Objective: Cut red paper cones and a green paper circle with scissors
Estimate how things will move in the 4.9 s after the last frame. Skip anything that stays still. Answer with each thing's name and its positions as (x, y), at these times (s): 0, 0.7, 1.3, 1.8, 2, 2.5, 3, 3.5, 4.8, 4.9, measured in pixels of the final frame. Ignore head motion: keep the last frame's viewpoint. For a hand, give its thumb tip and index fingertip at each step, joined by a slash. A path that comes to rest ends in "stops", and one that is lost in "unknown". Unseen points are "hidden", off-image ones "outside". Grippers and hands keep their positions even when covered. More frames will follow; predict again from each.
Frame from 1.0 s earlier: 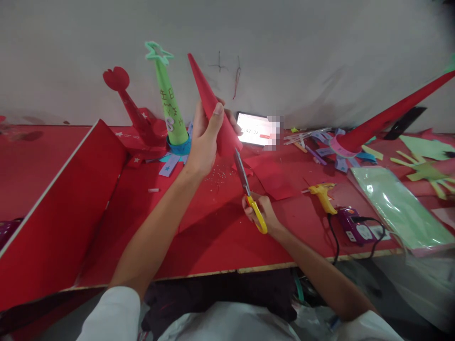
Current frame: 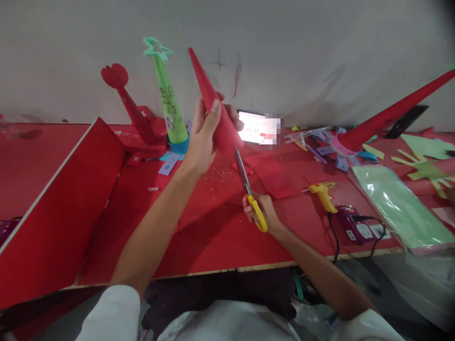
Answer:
left hand: (221, 96)/(221, 101) (222, 99)/(218, 102) (230, 102)/(220, 104) (231, 101)/(220, 103) (230, 100)/(220, 103) (229, 102)/(221, 102) (234, 110)/(224, 101) (238, 112)/(224, 104) (232, 113)/(227, 106) (233, 114)/(226, 106)
right hand: (239, 205)/(247, 209) (240, 205)/(244, 206) (237, 205)/(246, 207) (237, 205)/(246, 208) (239, 204)/(246, 208) (238, 204)/(248, 209) (247, 208)/(247, 208) (238, 205)/(246, 207) (240, 204)/(248, 209) (243, 205)/(247, 208)

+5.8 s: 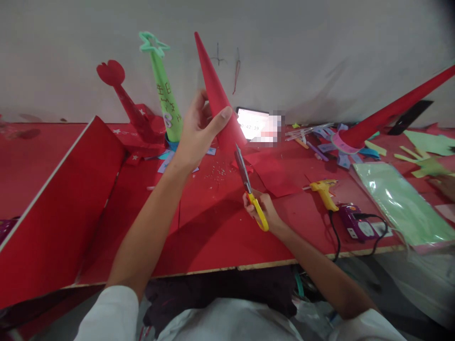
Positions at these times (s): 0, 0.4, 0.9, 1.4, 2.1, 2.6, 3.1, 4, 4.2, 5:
left hand: (233, 107)/(221, 104) (231, 106)/(220, 104) (233, 108)/(220, 104) (233, 114)/(221, 101) (239, 117)/(223, 104) (240, 114)/(224, 104) (237, 118)/(231, 103) (240, 118)/(222, 107) (239, 117)/(221, 106) (240, 115)/(224, 109)

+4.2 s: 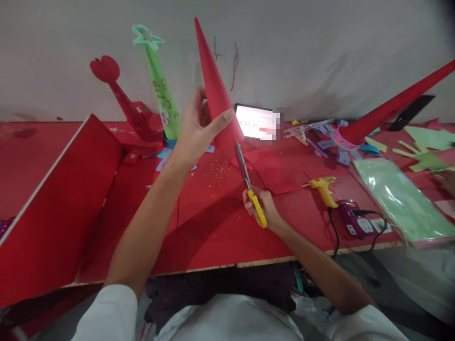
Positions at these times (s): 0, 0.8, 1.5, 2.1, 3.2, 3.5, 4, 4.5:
left hand: (236, 112)/(217, 102) (237, 111)/(221, 105) (235, 108)/(219, 104) (227, 107)/(226, 99) (231, 108)/(224, 100) (232, 108)/(223, 100) (233, 107)/(225, 100) (231, 104)/(220, 101)

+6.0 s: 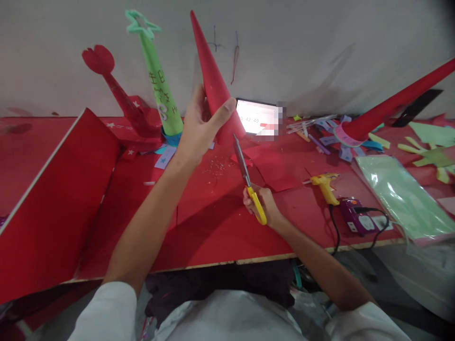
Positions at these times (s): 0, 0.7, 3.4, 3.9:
red paper cone: (216, 89) (213, 88) (214, 85) (207, 83)
left hand: (238, 98)/(224, 97) (228, 100)/(224, 99) (228, 103)/(230, 93) (222, 89)/(214, 86)

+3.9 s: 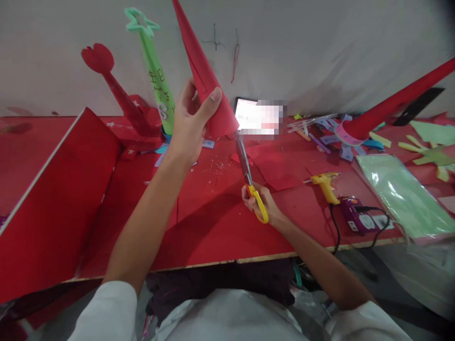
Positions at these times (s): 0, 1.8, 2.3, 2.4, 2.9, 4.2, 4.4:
red paper cone: (207, 81) (214, 83) (213, 88) (210, 86) (213, 88) (213, 89) (219, 85)
left hand: (222, 87)/(213, 84) (233, 93)/(221, 94) (231, 91)/(219, 94) (226, 90)/(217, 93) (231, 93)/(221, 96) (230, 92)/(221, 99) (233, 100)/(230, 94)
right hand: (246, 199)/(245, 198) (239, 195)/(249, 198) (248, 197)/(246, 197) (251, 198)/(246, 197) (246, 197)/(246, 198) (238, 195)/(247, 199) (242, 191)/(249, 197)

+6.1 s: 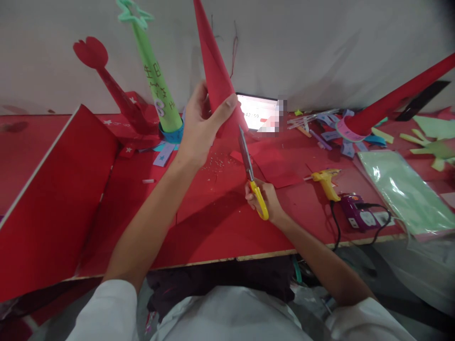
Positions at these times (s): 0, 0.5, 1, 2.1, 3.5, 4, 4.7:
red paper cone: (218, 79) (219, 79) (215, 79) (196, 77) (253, 145) (251, 142) (232, 146)
yellow-handled scissors: hidden (252, 180) hidden (239, 172) (251, 179) stops
left hand: (239, 93)/(228, 95) (240, 94)/(227, 94) (238, 89)/(223, 90) (200, 66)/(206, 76) (247, 140)/(259, 136) (254, 157)/(258, 121) (232, 129)/(233, 124)

